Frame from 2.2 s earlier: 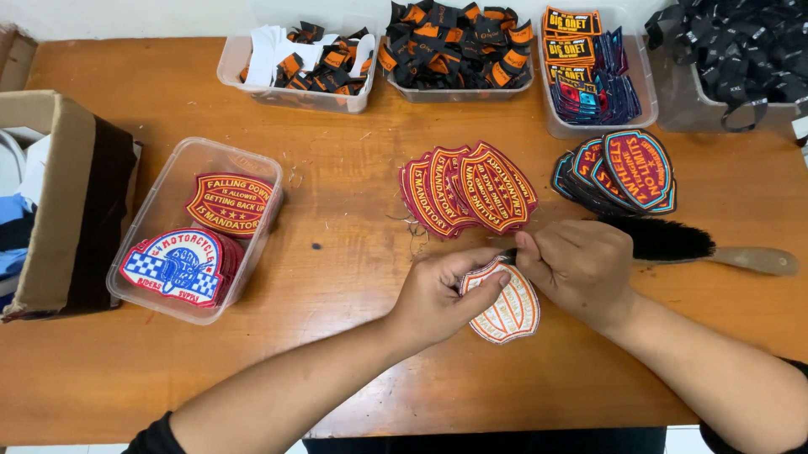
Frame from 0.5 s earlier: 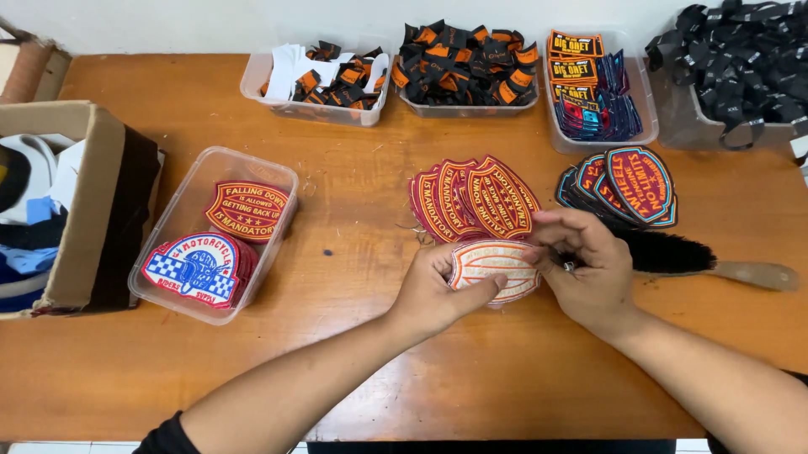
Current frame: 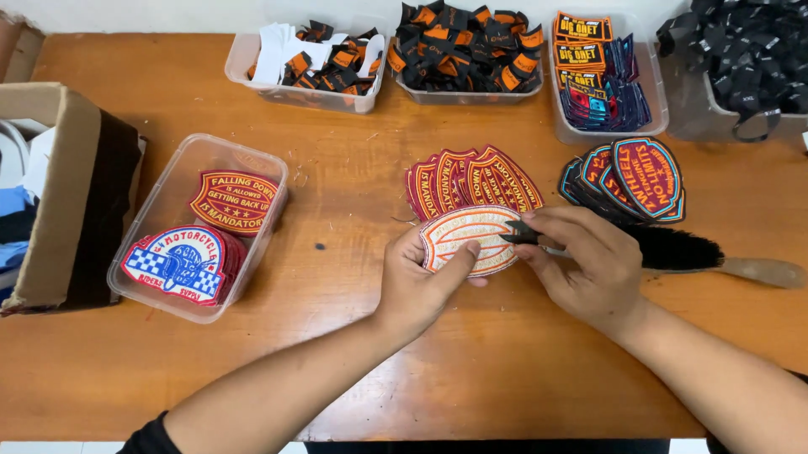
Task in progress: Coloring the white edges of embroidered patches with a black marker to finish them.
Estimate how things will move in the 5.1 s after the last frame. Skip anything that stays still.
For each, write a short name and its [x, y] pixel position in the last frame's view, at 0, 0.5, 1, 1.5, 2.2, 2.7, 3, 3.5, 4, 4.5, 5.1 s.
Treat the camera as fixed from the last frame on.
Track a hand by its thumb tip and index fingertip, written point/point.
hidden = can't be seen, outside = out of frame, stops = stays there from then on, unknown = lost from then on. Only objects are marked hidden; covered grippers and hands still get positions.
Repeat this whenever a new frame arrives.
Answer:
small black thread snips: [538, 238] [532, 242] [533, 242] [532, 247] [534, 248] [536, 251] [534, 247] [518, 244] [518, 240] [521, 257] [516, 253]
left hand: [482, 242]/[482, 235] [497, 250]/[488, 226] [491, 251]/[485, 229] [491, 253]/[485, 233] [493, 254]/[487, 236] [496, 258]/[489, 235] [492, 253]/[486, 234] [493, 253]/[487, 237] [485, 244]/[489, 241] [477, 239]/[484, 239] [479, 236]/[488, 236]
right hand: [514, 242]/[523, 219] [514, 243]/[515, 227] [514, 242]/[516, 227] [512, 246]/[514, 229] [516, 247]/[517, 231] [515, 248]/[516, 232] [518, 246]/[519, 227] [520, 251]/[517, 239] [520, 246]/[521, 237] [514, 255]/[513, 242] [513, 250]/[511, 245]

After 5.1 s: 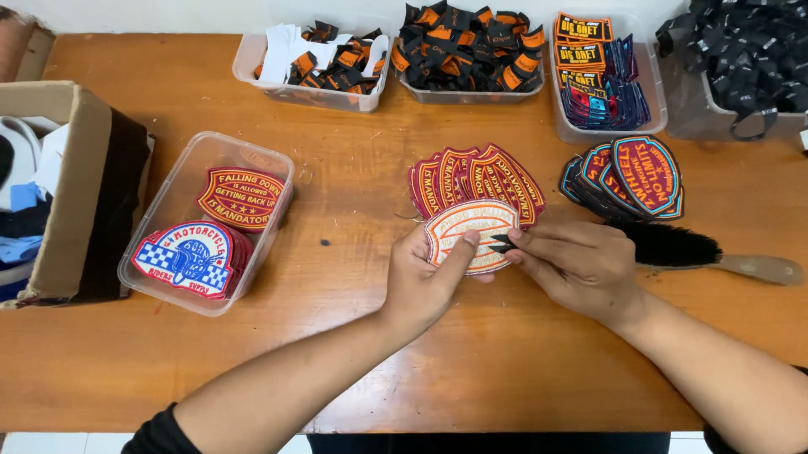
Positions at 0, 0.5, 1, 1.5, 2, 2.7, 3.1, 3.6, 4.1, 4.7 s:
shield-shaped embroidered patch with white and orange back: [472, 236] [467, 231] [472, 236] [474, 241] [478, 234] [483, 246] [482, 248] [490, 243] [493, 232] [493, 264]
small black thread snips: [518, 248] [521, 244] [519, 243] [524, 248] [538, 251] [514, 256] [515, 258] [571, 248] [583, 232] [579, 254]
left hand: [482, 230]/[490, 231] [472, 224]/[479, 225] [475, 234]/[466, 201] [477, 238]/[488, 222] [483, 237]/[490, 234] [490, 247]/[494, 252] [491, 249]/[496, 254] [464, 251]/[476, 267] [487, 253]/[466, 261] [502, 263]/[509, 256]
right hand: [515, 245]/[513, 240] [515, 243]/[515, 239] [511, 246]/[512, 239] [510, 249]/[512, 241] [532, 235]/[524, 233] [524, 234]/[556, 258] [524, 234]/[555, 260] [508, 269]/[537, 215] [551, 224]/[544, 227] [531, 241]/[534, 224]

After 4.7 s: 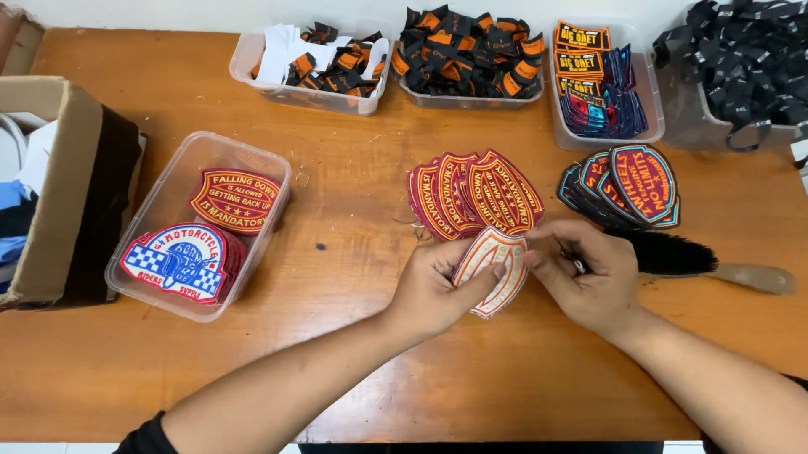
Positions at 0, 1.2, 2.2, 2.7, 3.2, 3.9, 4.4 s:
small black thread snips: [576, 262] [578, 255] [528, 248] [543, 250] [538, 255] [533, 254] [540, 254]
left hand: [500, 271]/[506, 264] [498, 269]/[492, 230] [496, 270]/[502, 258] [496, 262]/[504, 246] stops
right hand: [528, 249]/[531, 232] [550, 276]/[548, 231] [524, 247]/[522, 240] [533, 249]/[528, 235] [519, 252]/[520, 241] [516, 248]/[517, 246] [525, 245]/[516, 245]

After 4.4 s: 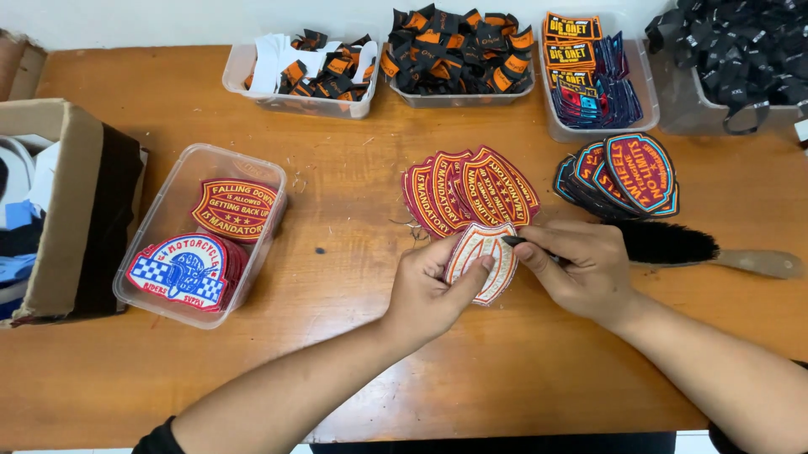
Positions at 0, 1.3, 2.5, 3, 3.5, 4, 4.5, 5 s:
small black thread snips: [535, 247] [544, 247] [553, 249] [561, 253] [567, 238] [541, 248] [523, 256] [521, 257]
left hand: [490, 260]/[498, 242] [482, 255]/[491, 246] [491, 264]/[497, 259] [493, 266]/[502, 250] [496, 271]/[506, 251] [472, 244]/[479, 228] stops
right hand: [520, 239]/[512, 239] [530, 246]/[539, 229] [502, 286]/[534, 222] [524, 240]/[524, 241] [534, 227]/[526, 247] [519, 251]/[525, 226] [502, 257]/[511, 247] [503, 257]/[509, 249]

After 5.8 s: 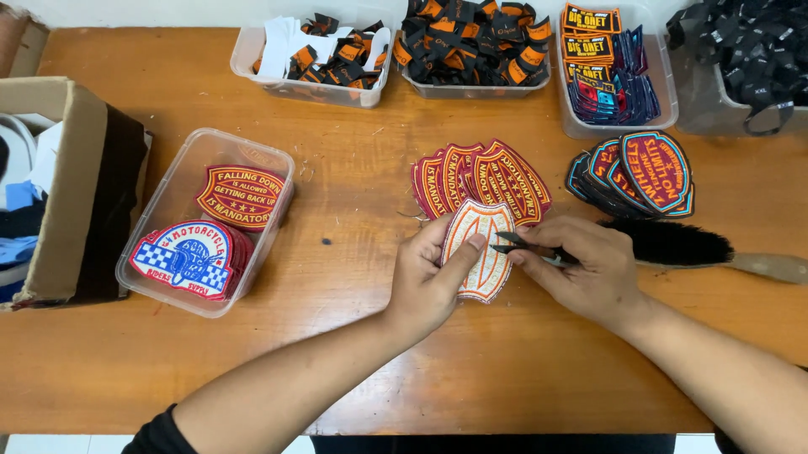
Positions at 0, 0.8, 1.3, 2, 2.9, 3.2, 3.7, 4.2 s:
right hand: [515, 249]/[521, 238] [516, 252]/[521, 247] [520, 256]/[523, 242] [512, 256]/[515, 250] [516, 253]/[518, 250] [523, 255]/[523, 242] [513, 262]/[517, 255] [515, 258]/[519, 252]

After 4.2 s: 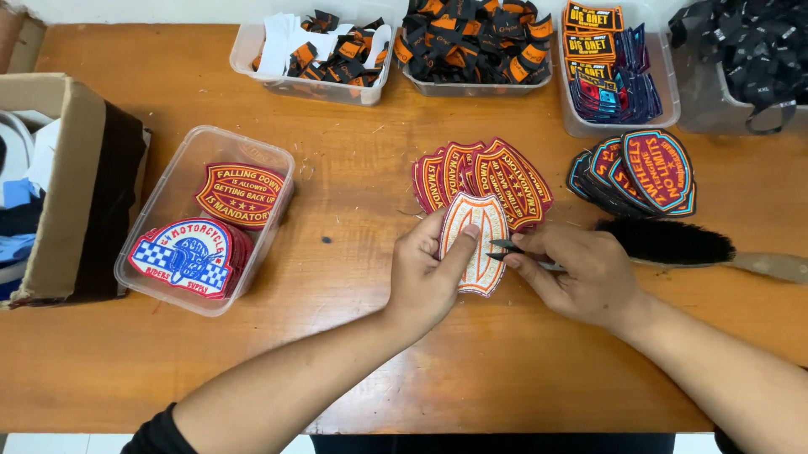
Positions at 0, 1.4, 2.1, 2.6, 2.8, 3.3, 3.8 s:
small black thread snips: [524, 255] [524, 253] [522, 252] [507, 249] [517, 242] [505, 250] [522, 256]

